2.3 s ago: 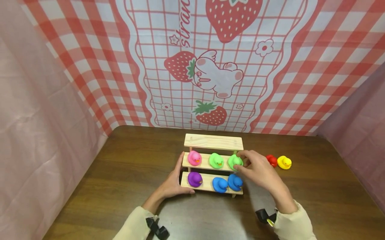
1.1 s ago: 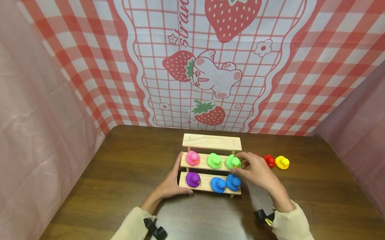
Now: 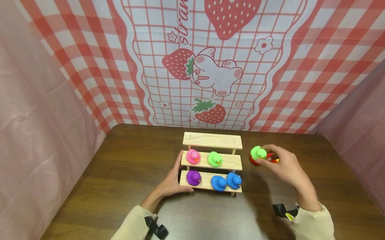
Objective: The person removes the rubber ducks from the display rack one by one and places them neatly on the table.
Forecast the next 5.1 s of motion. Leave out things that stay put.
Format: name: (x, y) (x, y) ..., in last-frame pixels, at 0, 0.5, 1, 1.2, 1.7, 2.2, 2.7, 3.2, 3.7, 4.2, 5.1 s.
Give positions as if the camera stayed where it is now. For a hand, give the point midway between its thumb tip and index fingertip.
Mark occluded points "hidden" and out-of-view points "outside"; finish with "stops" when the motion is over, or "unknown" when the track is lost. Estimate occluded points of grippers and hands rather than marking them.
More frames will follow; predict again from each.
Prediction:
green rubber duck: (259, 154) (264, 159) (264, 165) (262, 168) stops
right hand: (261, 155) (266, 161) (266, 167) (264, 169) (263, 172) (263, 171) (263, 172) (265, 171) (268, 168) (267, 166) (249, 159)

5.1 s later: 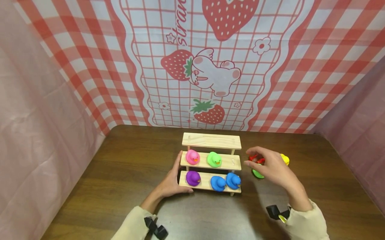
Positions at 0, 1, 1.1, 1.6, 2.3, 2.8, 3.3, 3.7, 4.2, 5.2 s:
green rubber duck: (214, 159) (214, 159) (214, 159) (214, 159) (214, 160) (215, 160) (218, 157) (226, 157) (237, 155) (267, 157)
right hand: (248, 159) (226, 159) (225, 159) (221, 160) (218, 161) (218, 161) (222, 159) (230, 157) (242, 156) (271, 158)

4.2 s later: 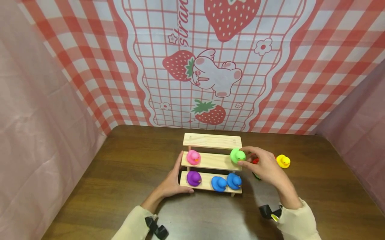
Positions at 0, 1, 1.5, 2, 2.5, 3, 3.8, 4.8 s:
green rubber duck: (238, 156) (269, 158) (276, 162) (278, 170) (277, 173) stops
right hand: (242, 157) (272, 159) (279, 163) (281, 170) (280, 172) (278, 173) (278, 174) (278, 164)

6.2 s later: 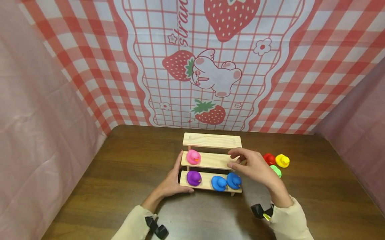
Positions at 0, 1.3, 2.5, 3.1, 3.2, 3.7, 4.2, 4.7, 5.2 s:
pink rubber duck: (194, 157) (194, 157) (194, 158) (201, 156) (203, 156) (215, 157) (228, 157) (240, 158) (253, 158)
right hand: (231, 159) (200, 157) (196, 159) (203, 157) (206, 158) (219, 159) (231, 158) (245, 159) (256, 160)

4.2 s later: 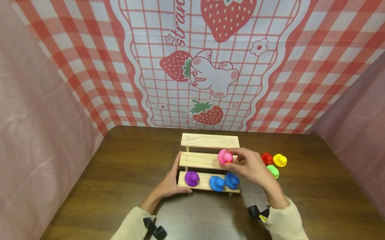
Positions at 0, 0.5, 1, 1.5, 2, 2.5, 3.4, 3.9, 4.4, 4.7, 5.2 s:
pink rubber duck: (226, 157) (238, 157) (250, 158) (265, 159) (279, 161) (287, 164) (288, 172) stops
right hand: (229, 158) (243, 159) (254, 159) (268, 161) (281, 162) (290, 166) (291, 171) (288, 172) (289, 173) (290, 171) (292, 166)

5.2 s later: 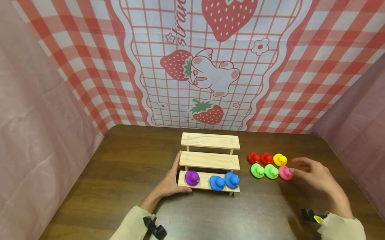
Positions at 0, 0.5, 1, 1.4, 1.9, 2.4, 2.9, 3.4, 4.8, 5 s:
blue rubber duck: (232, 180) (232, 180) (232, 180) (232, 180) (232, 180) (232, 180) (232, 180) (238, 178) (260, 169) (261, 170)
right hand: (292, 166) (281, 162) (260, 168) (249, 173) (241, 178) (237, 180) (237, 181) (241, 180) (263, 171) (264, 171)

